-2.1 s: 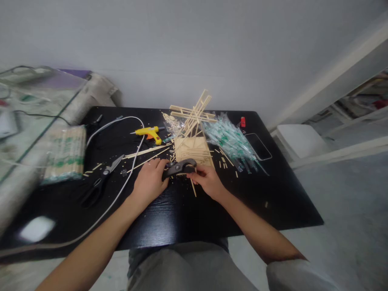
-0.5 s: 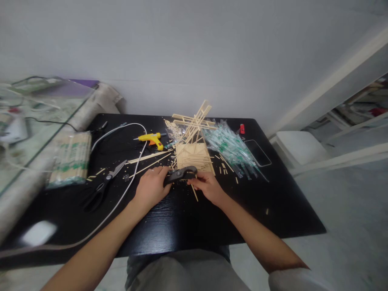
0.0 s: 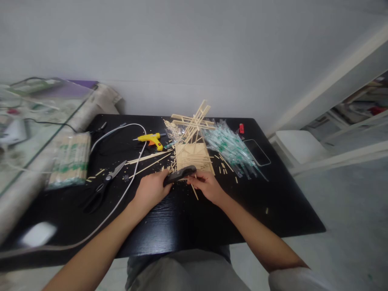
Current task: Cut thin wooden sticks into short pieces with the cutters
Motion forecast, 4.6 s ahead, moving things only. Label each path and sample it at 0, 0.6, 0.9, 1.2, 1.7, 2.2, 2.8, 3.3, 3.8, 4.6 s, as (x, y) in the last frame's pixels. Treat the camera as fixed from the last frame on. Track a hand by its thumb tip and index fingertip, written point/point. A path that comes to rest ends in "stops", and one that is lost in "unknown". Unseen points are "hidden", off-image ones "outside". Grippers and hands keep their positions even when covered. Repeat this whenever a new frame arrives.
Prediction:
black-handled cutters: (179, 174) (175, 172) (174, 171) (180, 183) (183, 189) (173, 174) (180, 180) (178, 176) (178, 175) (180, 178)
thin wooden stick: (194, 191) (188, 184) (191, 194) (190, 211) (192, 212) (190, 206) (191, 206) (192, 202) (193, 198) hidden
left hand: (169, 180)/(168, 180) (182, 179)/(179, 186) (177, 177)/(175, 180) (186, 192)/(182, 193) (185, 194)/(181, 197) (176, 178)/(172, 184) (184, 188)/(181, 190) (180, 184)/(178, 187) (180, 183)/(181, 184) (179, 182)/(181, 180)
right hand: (187, 178)/(186, 183) (189, 173)/(188, 177) (185, 178)/(181, 184) (176, 200)/(175, 207) (178, 204)/(176, 209) (178, 198)/(176, 206) (178, 197)/(176, 204) (179, 192)/(179, 190) (182, 189)/(181, 186) (192, 173)/(189, 174)

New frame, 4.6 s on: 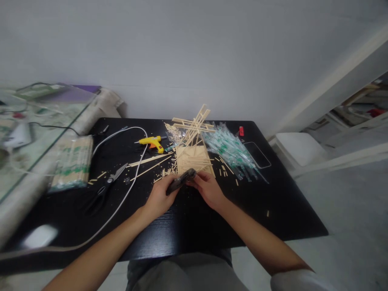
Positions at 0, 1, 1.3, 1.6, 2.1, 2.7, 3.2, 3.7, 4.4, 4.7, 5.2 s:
black-handled cutters: (181, 180) (176, 180) (174, 177) (174, 175) (175, 177) (175, 178) (161, 173) (165, 179) (172, 184) stops
left hand: (180, 185)/(182, 182) (184, 188)/(181, 183) (183, 187)/(179, 185) (183, 187)/(178, 184) (183, 188)/(180, 185) (184, 189)/(181, 186) (153, 181)/(155, 172) (154, 186)/(158, 176) (159, 188)/(164, 179) (159, 188)/(164, 179) (156, 186)/(162, 179)
right hand: (193, 175)/(190, 176) (181, 189)/(178, 187) (180, 189)/(178, 187) (180, 189)/(179, 189) (180, 190)/(179, 181) (181, 190)/(181, 182) (179, 191)/(182, 181) (179, 190)/(182, 189) (182, 189)/(184, 180) stops

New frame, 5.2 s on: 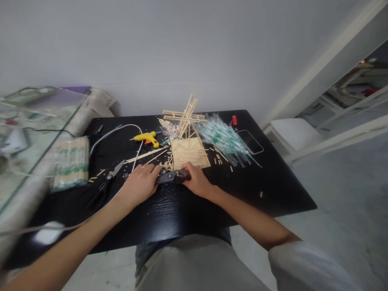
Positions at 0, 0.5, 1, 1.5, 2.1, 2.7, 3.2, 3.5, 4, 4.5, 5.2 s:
black-handled cutters: (169, 176) (159, 161) (166, 163) (167, 165) (167, 168) (168, 169) (167, 170) (168, 170) (157, 167) (165, 178) (168, 178)
left hand: (154, 179)/(160, 172) (172, 174)/(166, 172) (179, 179)/(173, 175) (180, 180)/(172, 178) (179, 179)/(171, 177) (179, 180)/(172, 179) (178, 180)/(173, 178) (179, 180)/(173, 179) (160, 176)/(158, 172) (152, 182)/(156, 173) (149, 180)/(156, 176)
right hand: (178, 179)/(181, 174) (176, 182)/(183, 170) (176, 181)/(180, 172) (176, 182)/(179, 173) (178, 181)/(177, 165) (176, 182)/(176, 171) (175, 182)/(176, 173) (175, 183)/(177, 174) (175, 183)/(178, 173) (177, 182)/(179, 173) (179, 181)/(182, 174)

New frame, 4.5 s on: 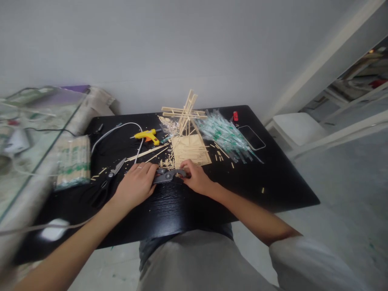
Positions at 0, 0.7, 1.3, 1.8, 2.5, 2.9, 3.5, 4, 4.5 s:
black-handled cutters: (167, 175) (169, 175) (154, 154) (175, 164) (176, 165) (171, 160) (174, 163) (164, 160) (173, 163)
thin wooden stick: hidden hidden hidden (188, 171) (189, 174) (188, 171) (186, 173) (182, 176) (180, 180)
short wooden stick piece: hidden hidden hidden (191, 163) (191, 162) (191, 163) (189, 165) (184, 170) (186, 165)
left hand: (153, 179)/(157, 170) (151, 178)/(157, 173) (157, 157)/(155, 158) (171, 164)/(166, 173) (171, 167)/(162, 178) (165, 162)/(159, 176) (171, 168)/(168, 170) (176, 170)/(177, 169) (178, 173)/(175, 175)
right hand: (178, 179)/(180, 170) (180, 178)/(183, 171) (181, 172)/(182, 168) (183, 167)/(185, 168) (182, 168)/(186, 173) (182, 166)/(186, 172) (182, 167)/(183, 173) (180, 172)/(181, 181) (185, 166)/(178, 167)

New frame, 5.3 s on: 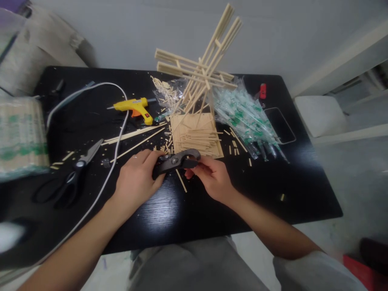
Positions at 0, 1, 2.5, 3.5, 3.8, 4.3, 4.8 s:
left hand: (161, 168)/(164, 155) (164, 169)/(165, 158) (158, 170)/(163, 165) (160, 171)/(164, 162) (160, 171)/(163, 167) (158, 171)/(163, 165) (158, 171)/(162, 169)

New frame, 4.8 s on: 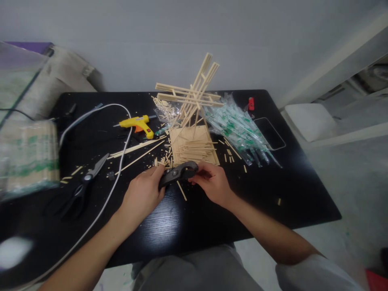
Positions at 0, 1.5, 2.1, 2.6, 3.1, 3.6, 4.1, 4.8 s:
left hand: (159, 181)/(163, 180) (159, 183)/(164, 179) (161, 183)/(165, 175) (158, 183)/(164, 180) (161, 184)/(166, 175) (161, 184)/(166, 178) (160, 183)/(166, 175) (162, 182)/(169, 170)

